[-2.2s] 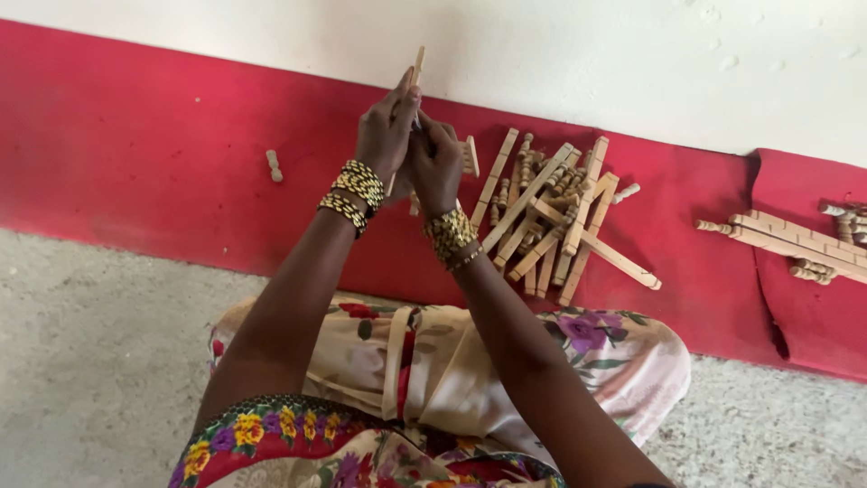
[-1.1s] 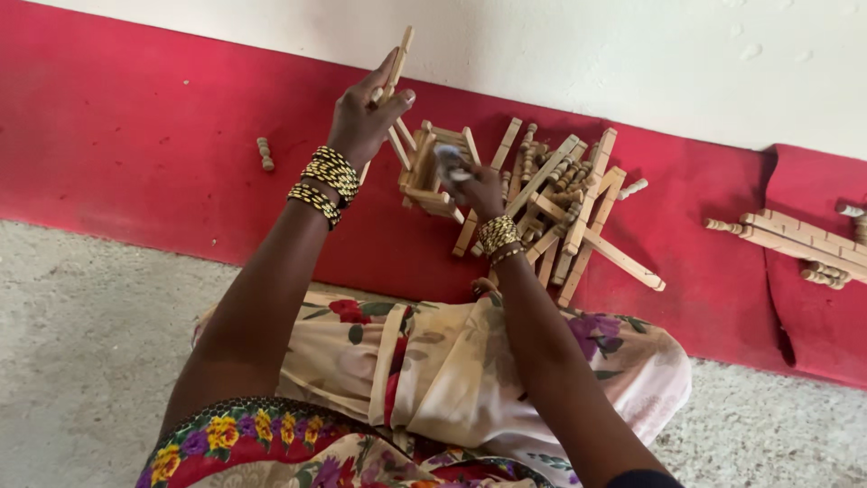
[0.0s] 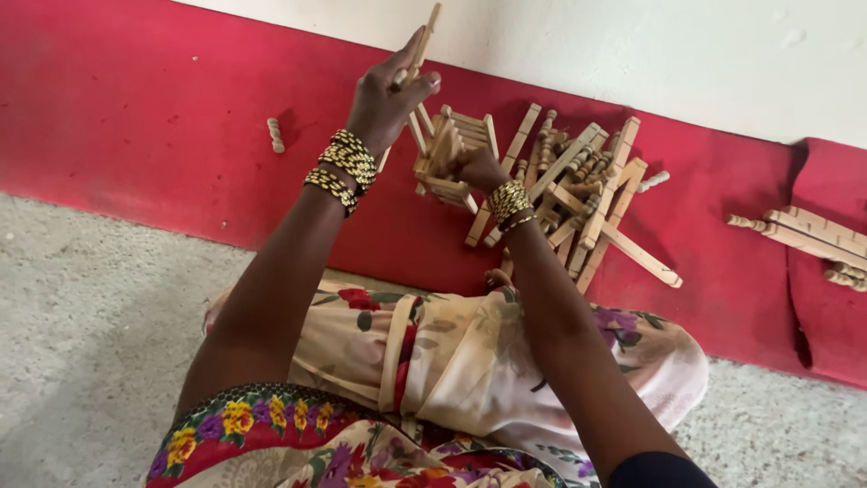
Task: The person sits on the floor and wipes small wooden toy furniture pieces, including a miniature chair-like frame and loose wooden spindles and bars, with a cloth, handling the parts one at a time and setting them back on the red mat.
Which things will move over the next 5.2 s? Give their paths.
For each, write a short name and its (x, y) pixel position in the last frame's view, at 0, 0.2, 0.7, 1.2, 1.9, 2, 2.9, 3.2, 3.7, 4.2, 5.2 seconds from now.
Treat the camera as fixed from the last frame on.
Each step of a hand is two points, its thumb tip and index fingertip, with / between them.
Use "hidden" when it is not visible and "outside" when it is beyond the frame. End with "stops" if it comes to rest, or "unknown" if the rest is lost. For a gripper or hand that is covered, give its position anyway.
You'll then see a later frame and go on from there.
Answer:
wooden toy cart frame: (433, 142) (429, 140) (427, 125) (439, 152) (436, 160) (427, 164) (410, 97) (413, 142) (434, 133) (400, 150) (407, 131)
small grey-white cloth: (451, 160) (442, 142) (418, 155) (491, 152) (451, 92) (453, 89) (428, 110) (426, 52) (448, 59) (412, 109) (433, 101)
left hand: (434, 77)/(418, 32) (445, 79)/(426, 28) (427, 66)/(398, 20) (469, 107)/(479, 62) (470, 57)/(478, 58) (458, 47)/(472, 51) (405, 12)/(429, 15) (394, 11)/(438, 53) (401, 16)/(447, 55) (402, 40)/(390, 50) (372, 40)/(371, 43)
right hand: (444, 171)/(438, 165) (445, 137)/(444, 119) (424, 134)/(430, 135) (507, 139)/(495, 129) (462, 106)/(461, 92) (442, 109)/(455, 90) (430, 111)/(439, 93) (442, 55)/(435, 37) (462, 64)/(465, 46) (421, 99)/(425, 94) (435, 99)/(439, 96)

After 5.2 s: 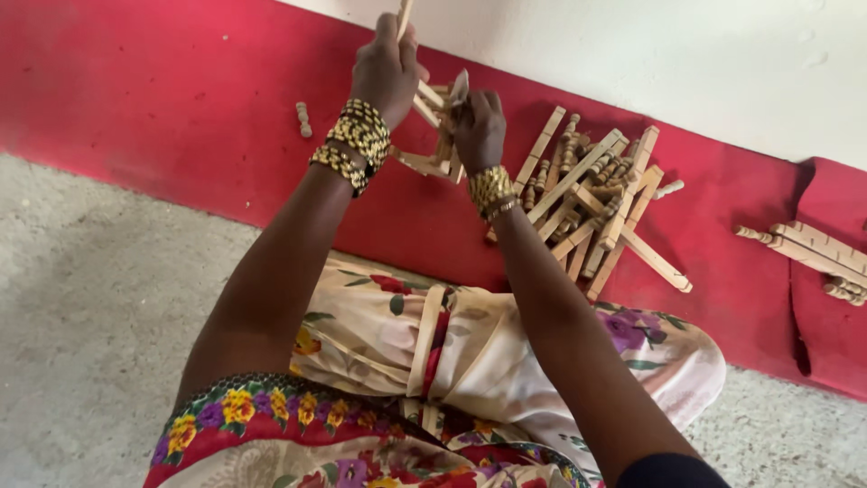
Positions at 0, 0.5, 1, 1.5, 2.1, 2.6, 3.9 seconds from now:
wooden toy cart frame: (433, 125) (431, 125) (429, 120) (429, 119) (435, 122) (442, 135) (438, 145)
small grey-white cloth: (458, 98) (461, 158) (466, 129) (464, 158) (459, 173) (469, 145) hidden
left hand: (409, 32)/(405, 35) (391, 31)/(392, 35) (390, 24)/(387, 24) (395, 28)/(391, 34) (395, 23)/(390, 26) (455, 63)/(442, 52) (454, 199)/(450, 170)
right hand: (460, 95)/(464, 93) (475, 127)/(480, 127) (446, 141)/(446, 138) (459, 97)/(462, 88) (477, 126)/(472, 134) (477, 129)/(479, 119) (449, 177)/(442, 159)

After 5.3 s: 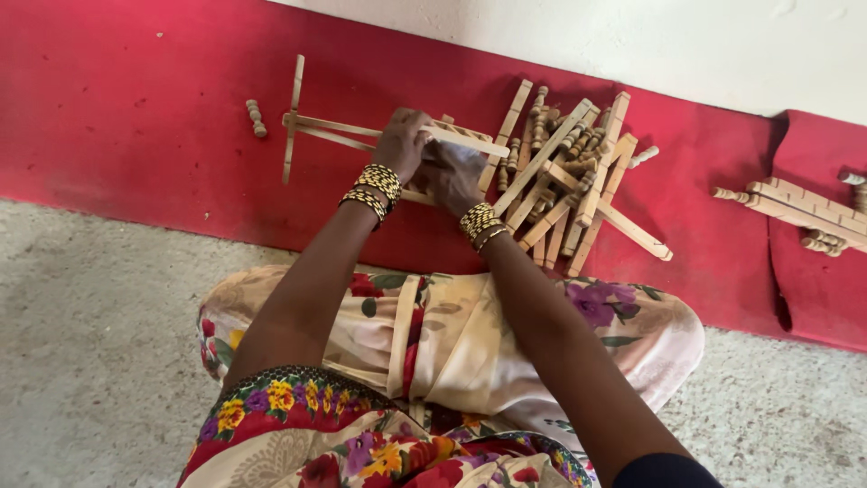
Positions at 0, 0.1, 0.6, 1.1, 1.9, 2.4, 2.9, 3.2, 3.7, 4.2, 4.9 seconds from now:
wooden toy cart frame: (413, 146) (412, 149) (419, 140) (412, 117) (402, 143) (392, 128) (383, 122) (387, 114) (375, 113) (374, 123) (373, 126)
small grey-white cloth: (447, 153) (466, 162) (444, 163) (441, 148) (443, 161) (424, 139) (432, 155) (417, 136) (424, 149) (434, 163) (413, 182)
left hand: (430, 127)/(431, 119) (429, 129)/(429, 122) (434, 127)/(435, 119) (381, 123)/(358, 119) (377, 76)/(372, 59) (360, 59)/(364, 58) (349, 73)/(336, 49) (360, 70)/(354, 47) (334, 68)/(311, 43) (327, 78)/(305, 56) (332, 75)/(311, 56)
right hand: (409, 176)/(401, 162) (428, 176)/(414, 149) (392, 192)/(390, 174) (418, 164)/(420, 148) (447, 158)/(450, 147) (412, 153)/(419, 129) (413, 154)/(429, 144) (397, 156)/(387, 146) (400, 151)/(411, 130) (431, 164)/(447, 141) (395, 182)/(418, 154)

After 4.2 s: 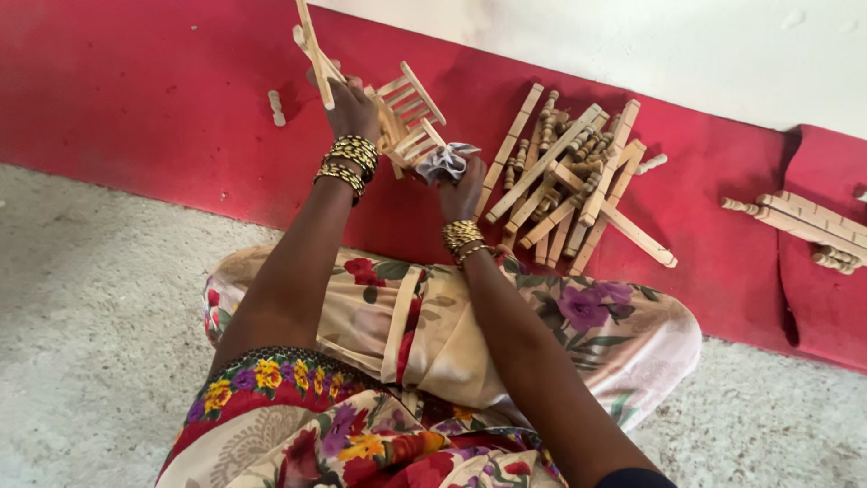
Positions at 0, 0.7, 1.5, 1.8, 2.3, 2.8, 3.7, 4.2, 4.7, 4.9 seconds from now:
wooden toy cart frame: (389, 119) (388, 122) (412, 126) (414, 133) (422, 141) (425, 138) (426, 137) (425, 133) (424, 126) (417, 126)
small grey-white cloth: (444, 161) (423, 180) (426, 100) (424, 79) (430, 106) (439, 114) (445, 112) (430, 138) (436, 115) (423, 54)
left hand: (346, 75)/(327, 52) (352, 72)/(333, 53) (420, 25)/(427, 33) (427, 38)/(439, 37) (423, 50)/(429, 57) (437, 65)/(428, 69) (444, 61)/(438, 59) (442, 53)/(434, 50) (422, 35)/(433, 41) (407, 45)/(424, 50)
right hand: (441, 163)/(458, 140) (405, 179)/(429, 152) (436, 111)/(427, 85) (427, 93)/(443, 58) (429, 100)/(434, 90) (434, 109)/(433, 112) (450, 118)/(434, 96) (426, 131)/(422, 129) (448, 101)/(445, 121) (434, 76)/(438, 61)

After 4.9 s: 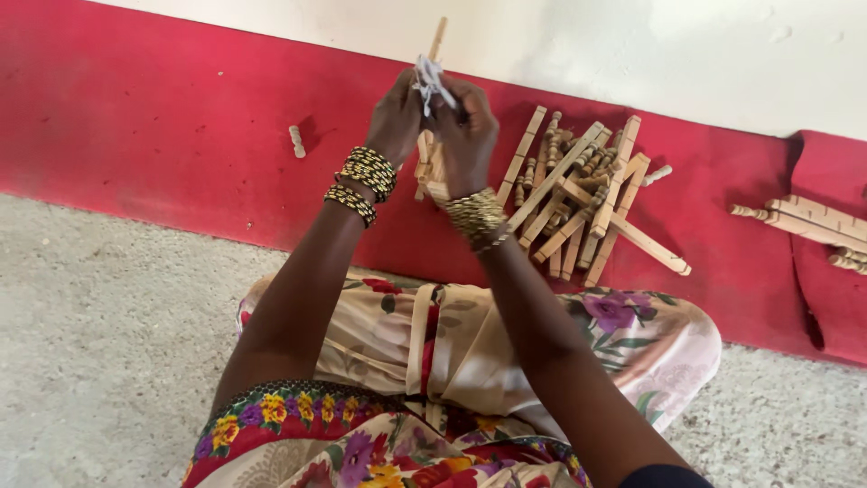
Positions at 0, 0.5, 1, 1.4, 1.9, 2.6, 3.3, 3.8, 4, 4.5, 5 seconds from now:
small grey-white cloth: (432, 85) (434, 103) (436, 101) (440, 99) (429, 90) (491, 87) (467, 158) (460, 129) (445, 130) (457, 188) (447, 143)
left hand: (417, 78)/(432, 82) (418, 65)/(432, 75) (424, 70)/(438, 84) (407, 75)/(429, 89) (400, 67)/(436, 92) (424, 87)/(415, 64) (408, 74)/(399, 54) (398, 73)/(393, 53) (409, 75)/(401, 54) (419, 72)/(409, 50) (429, 64)/(417, 44)
right hand: (443, 105)/(446, 91) (426, 118)/(429, 109) (440, 102)/(439, 91) (450, 120)/(454, 98) (434, 96)/(426, 79) (488, 86)/(489, 81) (464, 146)/(458, 145) (467, 133)/(478, 129) (441, 141)/(445, 129) (446, 182)/(437, 177) (470, 148)/(462, 139)

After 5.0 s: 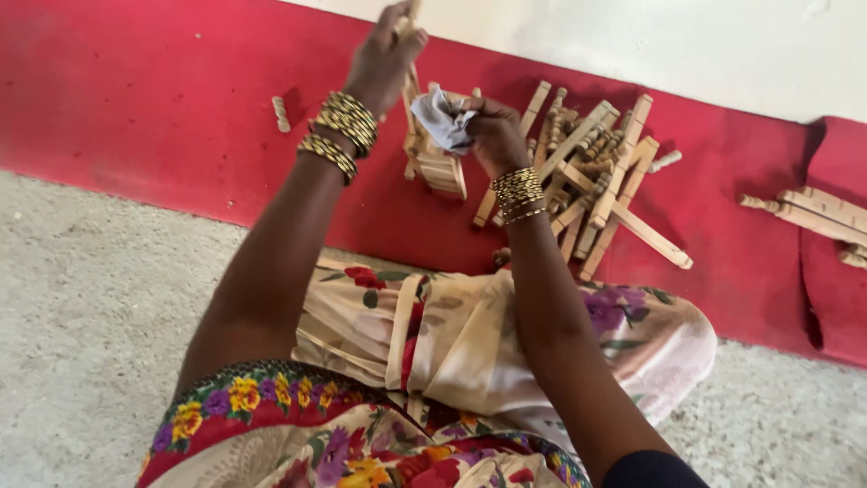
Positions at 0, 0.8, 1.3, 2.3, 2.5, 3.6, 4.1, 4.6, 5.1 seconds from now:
wooden toy cart frame: (420, 133) (426, 123) (425, 116) (423, 139) (436, 158) (435, 115) (437, 120) (446, 131) (435, 138)
small grey-white cloth: (443, 119) (456, 156) (429, 167) (503, 131) (492, 125) (449, 131) (457, 108) (481, 23) (447, 70)
left hand: (423, 30)/(412, 6) (411, 28)/(403, 24) (409, 25)/(410, 28) (436, 75)/(441, 83) (473, 74)/(465, 70) (415, 58)/(419, 29) (422, 63)/(433, 38) (420, 76)/(435, 46) (414, 60)/(435, 46)
right hand: (468, 125)/(458, 116) (458, 155)/(464, 139) (432, 186)/(425, 153) (508, 147)/(530, 120) (500, 135)/(503, 114) (441, 127)/(456, 112) (454, 107)/(466, 87) (486, 24)/outside (443, 74)/(462, 65)

